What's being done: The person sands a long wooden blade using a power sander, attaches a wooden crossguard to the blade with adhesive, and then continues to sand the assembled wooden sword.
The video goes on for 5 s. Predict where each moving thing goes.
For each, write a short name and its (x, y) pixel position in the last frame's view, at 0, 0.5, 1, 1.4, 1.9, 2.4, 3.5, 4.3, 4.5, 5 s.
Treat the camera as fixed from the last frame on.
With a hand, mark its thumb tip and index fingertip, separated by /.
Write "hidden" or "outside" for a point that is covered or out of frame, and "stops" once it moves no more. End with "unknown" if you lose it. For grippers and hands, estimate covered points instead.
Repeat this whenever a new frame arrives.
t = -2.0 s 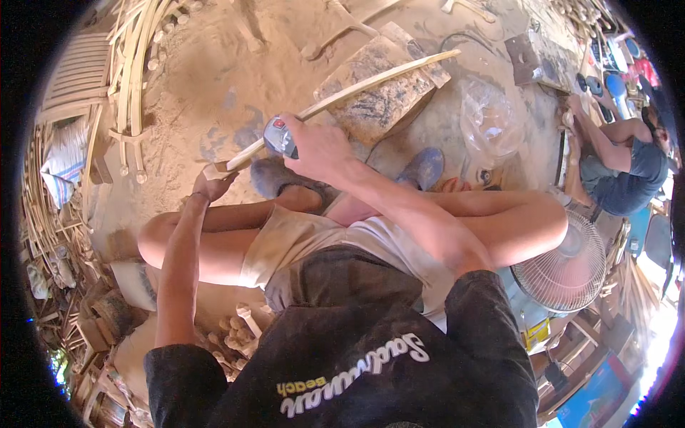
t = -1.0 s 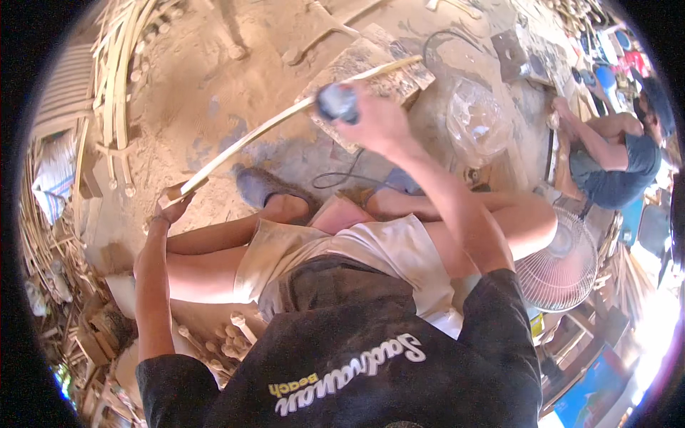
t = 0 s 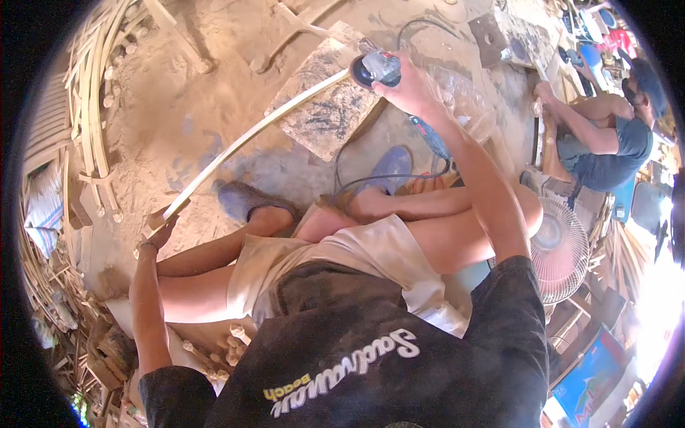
wooden sword with crossguard: (248, 135) (256, 135) (267, 129) (260, 135) (264, 133) (261, 133) (286, 124) (311, 106) (304, 106) (310, 106)
blue angle grinder with sanding disc: (387, 73) (421, 71) (447, 77) (434, 73) (437, 78) (435, 81) (375, 93) (257, 169) (245, 178) (271, 164)
left hand: (177, 218)/(175, 207) (179, 218)/(177, 207) (182, 209)/(180, 196) (180, 213)/(177, 201) (179, 216)/(176, 205) (178, 216)/(175, 205) (228, 183)/(218, 172) (248, 179)/(247, 166) (238, 177)/(238, 167) (243, 182)/(242, 173)
right hand: (376, 85)/(393, 56) (404, 75)/(428, 57) (430, 70)/(449, 63) (416, 71)/(437, 55) (416, 69)/(429, 64) (417, 68)/(426, 75) (358, 106)/(384, 62) (261, 190)/(251, 147) (252, 197)/(239, 156) (271, 184)/(262, 145)

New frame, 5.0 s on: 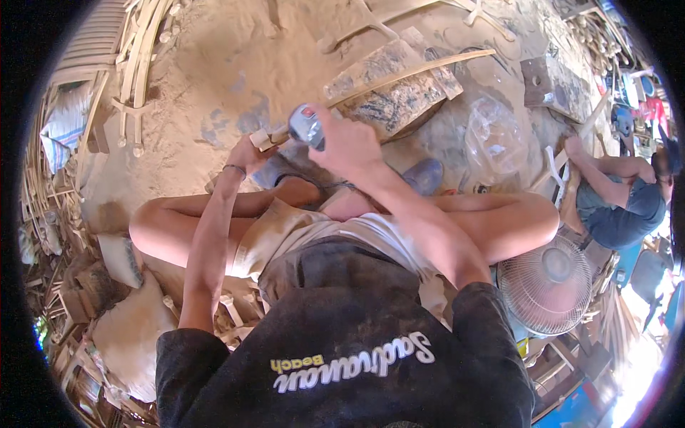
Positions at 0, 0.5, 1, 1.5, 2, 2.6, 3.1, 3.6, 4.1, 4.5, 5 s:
wooden sword with crossguard: (355, 93) (343, 99) (347, 97) (344, 100) (308, 109) (321, 102) (297, 106) (295, 109) (292, 108) (293, 110) (298, 108)
blue angle grinder with sanding disc: (314, 131) (395, 84) (309, 129) (420, 76) (339, 109) (451, 73) (400, 87) (455, 76) (459, 77) (475, 91) (489, 99)
left hand: (272, 149)/(273, 141) (270, 148)/(272, 139) (274, 149)/(274, 140) (273, 153)/(271, 144) (244, 156)/(242, 151) (241, 161)/(239, 153) (209, 168)/(208, 157) stops
right hand: (309, 151)/(310, 111) (383, 99)/(397, 65) (311, 149)/(313, 110) (412, 88)/(431, 60) (344, 125)/(355, 87) (439, 81)/(465, 66) (394, 101)/(417, 76) (444, 82)/(468, 68) (448, 78)/(470, 67) (462, 77)/(480, 73) (472, 78)/(481, 85)

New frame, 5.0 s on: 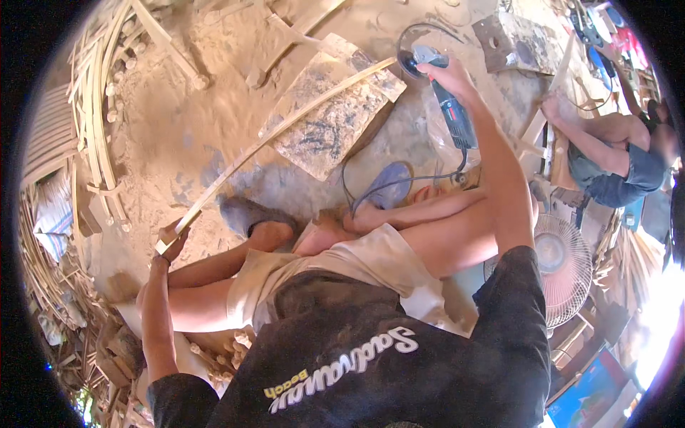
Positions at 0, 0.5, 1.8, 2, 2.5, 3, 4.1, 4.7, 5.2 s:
wooden sword with crossguard: (255, 149) (255, 153) (288, 135) (291, 138) (288, 141) (288, 140) (275, 137) (270, 145) (272, 147)
blue angle grinder with sanding disc: (442, 88) (440, 91) (424, 127) (427, 119) (429, 116) (378, 136) (450, 116) (364, 129) (375, 127)
left hand: (189, 232)/(185, 220) (190, 233)/(187, 221) (252, 178)/(244, 177) (252, 177)/(246, 176) (249, 177)/(244, 176) (252, 176)/(245, 176) (238, 175)/(229, 166) (233, 179)/(227, 177) (232, 178)/(228, 177)
right hand: (416, 70)/(430, 74) (417, 69)/(428, 76) (444, 88)/(422, 101) (441, 78)/(421, 94) (437, 72)/(423, 90) (406, 100)/(383, 113) (429, 111)/(465, 94) (356, 149)/(381, 111) (373, 142)/(397, 106)

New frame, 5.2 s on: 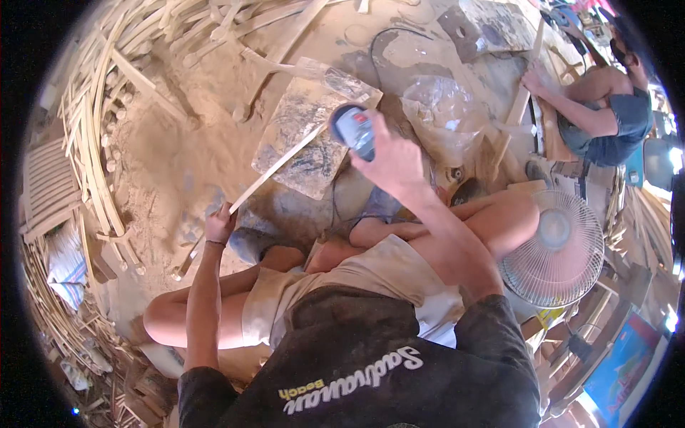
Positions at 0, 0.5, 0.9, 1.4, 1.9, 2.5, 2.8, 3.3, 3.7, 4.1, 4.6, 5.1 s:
wooden sword with crossguard: (270, 173) (268, 171) (266, 170) (272, 158) (275, 163) (277, 165) (277, 164) (275, 167) (279, 161) (97, 177) (193, 109) (182, 87)
blue angle grinder with sanding disc: (360, 137) (390, 119) (429, 111) (430, 143) (413, 144) (411, 141) (410, 141) (398, 139) (418, 141) (443, 143) (487, 118) (480, 116)
left hand: (236, 209)/(232, 208) (236, 208)/(231, 208) (235, 207)/(230, 206) (250, 209)/(233, 199) (257, 206)/(237, 197) (261, 210)/(242, 199) (261, 209)/(242, 200) (260, 209)/(241, 198) (258, 211)/(243, 199) (135, 194)/(123, 196) (161, 106)/(156, 123) (220, 88)/(212, 86)
right hand: (360, 152)/(377, 113) (383, 130)/(406, 100) (410, 109)/(440, 89) (437, 109)/(430, 114) (426, 105)/(409, 116) (421, 101)/(406, 114) (418, 101)/(404, 115) (404, 95)/(380, 108) (426, 101)/(410, 112) (457, 109)/(453, 104) (465, 116)/(487, 78) (465, 115)/(487, 82)

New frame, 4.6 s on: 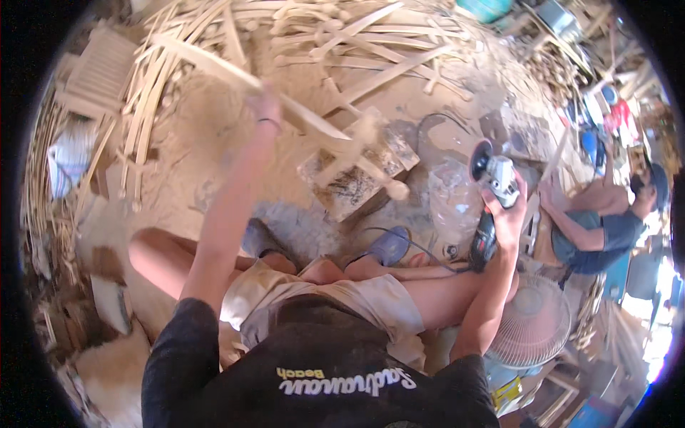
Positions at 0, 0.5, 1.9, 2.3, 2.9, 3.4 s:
wooden sword with crossguard: (280, 100) (289, 77) (325, 142) stops
blue angle grinder with sanding disc: (497, 197) (492, 198) (371, 208) (360, 207) stops
left hand: (262, 79)/(244, 90) (316, 96)/(309, 91) (308, 129)/(292, 125) (306, 127)/(289, 125) (309, 126)/(290, 123) (311, 124)/(294, 121)
right hand: (482, 190)/(505, 170) (481, 193)/(504, 175) (365, 221)/(377, 185) (357, 218)/(362, 183) stops

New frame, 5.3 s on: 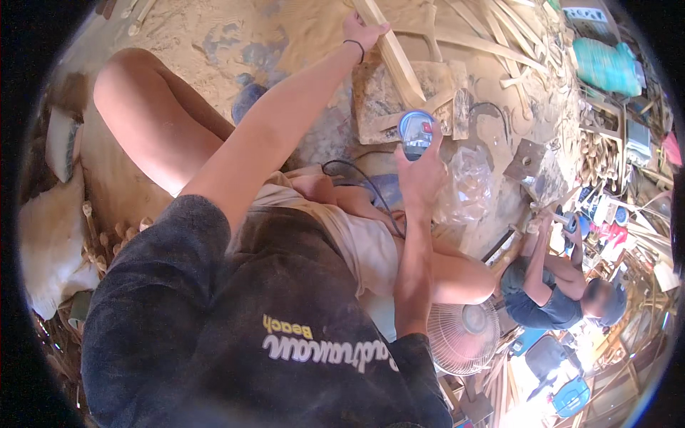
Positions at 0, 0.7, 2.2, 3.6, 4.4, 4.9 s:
wooden sword with crossguard: (391, 49) (389, 52) (389, 51) (390, 47) (394, 30) (363, 46)
blue angle grinder with sanding disc: (417, 141) (413, 139) (419, 138) (412, 144) (511, 211) (443, 157)
left hand: (389, 25)/(372, 13) (386, 27)/(361, 11) (384, 28)/(365, 14) (390, 25)/(374, 13) outside outside/(357, 10)
right hand: (402, 150)/(437, 126) (400, 148)/(432, 124) (405, 147)/(436, 126) (396, 152)/(430, 129) (499, 190)/(531, 207) (423, 154)/(470, 141)

